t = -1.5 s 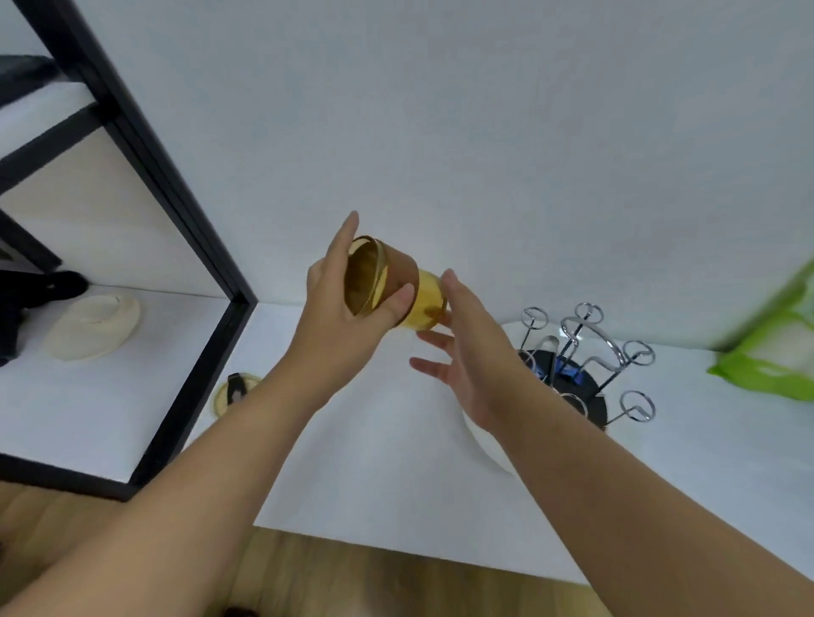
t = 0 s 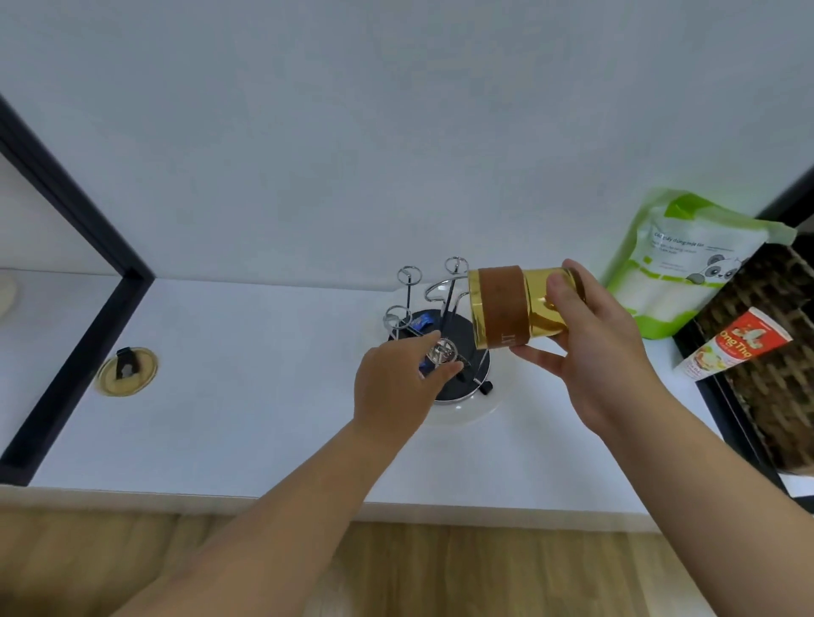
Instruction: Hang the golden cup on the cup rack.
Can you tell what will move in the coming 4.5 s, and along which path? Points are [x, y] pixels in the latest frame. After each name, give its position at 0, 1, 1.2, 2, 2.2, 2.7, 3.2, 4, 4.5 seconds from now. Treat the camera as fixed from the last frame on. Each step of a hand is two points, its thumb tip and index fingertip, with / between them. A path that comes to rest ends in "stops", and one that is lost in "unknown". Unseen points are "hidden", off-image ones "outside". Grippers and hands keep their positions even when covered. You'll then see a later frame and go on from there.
golden glass cup with brown sleeve: [521, 305] [458, 350] [453, 353] [440, 367] [441, 366] [445, 364] [470, 365] [494, 341] [542, 340]
metal cup rack with round base: [440, 350] [439, 348] [436, 349] [436, 349] [436, 347] [430, 348] [441, 349] [453, 354] [491, 346]
left hand: [460, 357]/[437, 327] [400, 345]/[420, 318] [399, 343]/[418, 319] [401, 348]/[418, 321] [403, 349]/[418, 321] [436, 278]/[432, 257] [463, 278]/[445, 296] [467, 277]/[460, 298] [502, 181]/[493, 203]
right hand: [554, 279]/[564, 261] [448, 355]/[461, 300] [439, 362]/[450, 309] [427, 378]/[441, 322] [423, 380]/[441, 319] [433, 371]/[448, 322] [464, 368]/[472, 325] [475, 348]/[481, 308] [559, 255]/[563, 197]

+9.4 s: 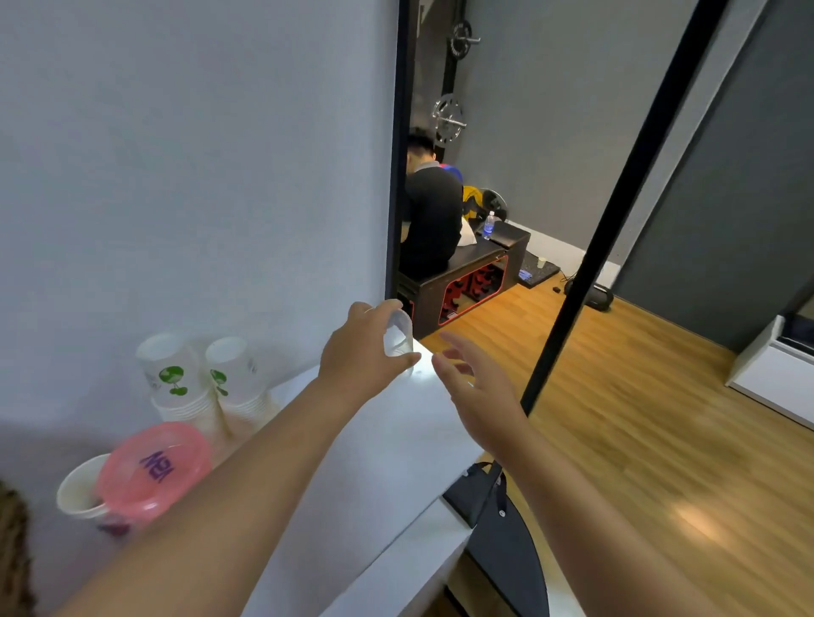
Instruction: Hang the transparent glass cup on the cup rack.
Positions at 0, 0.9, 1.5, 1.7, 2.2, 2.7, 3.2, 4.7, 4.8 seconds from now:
transparent glass cup with animal face print: [396, 338] outside hidden hidden hidden hidden hidden hidden hidden

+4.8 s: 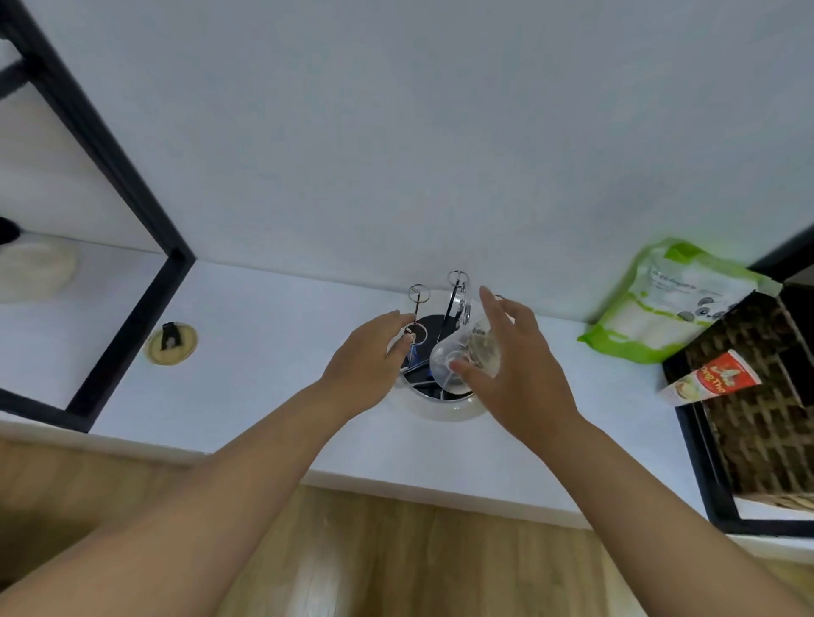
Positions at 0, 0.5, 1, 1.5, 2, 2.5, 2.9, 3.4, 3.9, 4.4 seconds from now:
transparent glass cup with animal face print: [464, 357] [449, 361] [448, 369] [447, 371] [449, 372] [464, 370] [482, 364] [493, 358] stops
left hand: [405, 334]/[412, 313] [415, 341]/[423, 316] [421, 354]/[428, 323] [418, 357]/[426, 327] [416, 360]/[426, 329] [431, 370]/[436, 337] [439, 371]/[443, 336] [422, 369]/[421, 327] [421, 366]/[422, 328] [586, 130]/[591, 71]
right hand: [456, 359]/[487, 288] [434, 370]/[456, 293] [432, 383]/[451, 304] [432, 388]/[448, 308] [435, 384]/[450, 313] [454, 390]/[465, 332] [479, 380]/[482, 337] [494, 370]/[491, 334] [496, 369]/[497, 327] [664, 200]/[677, 113]

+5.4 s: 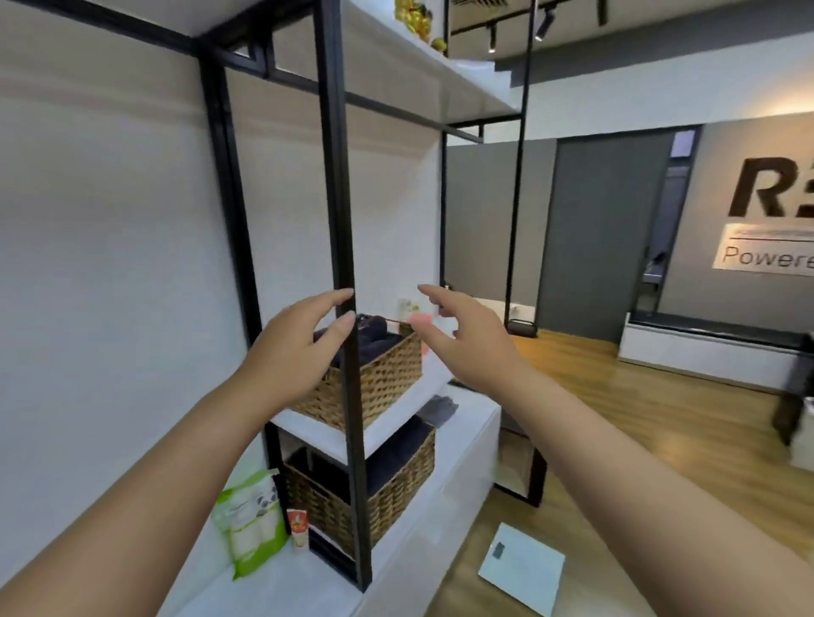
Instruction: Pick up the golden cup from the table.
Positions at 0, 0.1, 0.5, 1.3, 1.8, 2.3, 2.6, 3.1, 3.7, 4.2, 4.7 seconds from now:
left hand: [349, 313]/[352, 285] [417, 306]/[418, 279] [642, 287]/[643, 265] outside outside unknown
right hand: [415, 316]/[419, 281] [481, 314]/[486, 280] [730, 311]/[740, 279] outside outside unknown

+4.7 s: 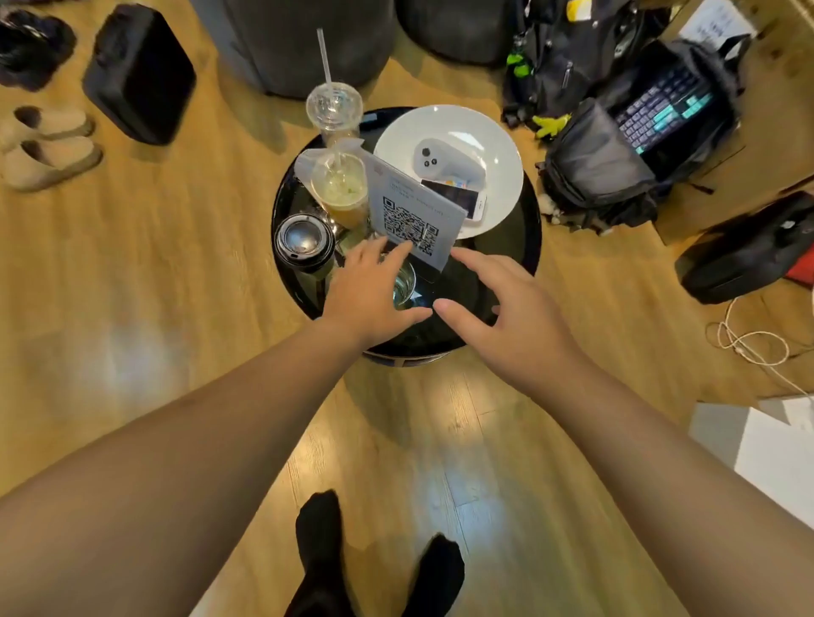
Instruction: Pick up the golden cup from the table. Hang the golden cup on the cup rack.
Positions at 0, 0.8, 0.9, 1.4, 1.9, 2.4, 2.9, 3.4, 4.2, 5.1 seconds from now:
plain golden glass cup: [398, 284] [399, 240] [398, 199] hidden hidden hidden hidden hidden hidden hidden
left hand: [429, 306]/[406, 238] [422, 272]/[412, 199] [430, 239]/[417, 141] unknown
right hand: [442, 299]/[455, 243] [429, 274]/[453, 197] [422, 255]/[452, 146] unknown

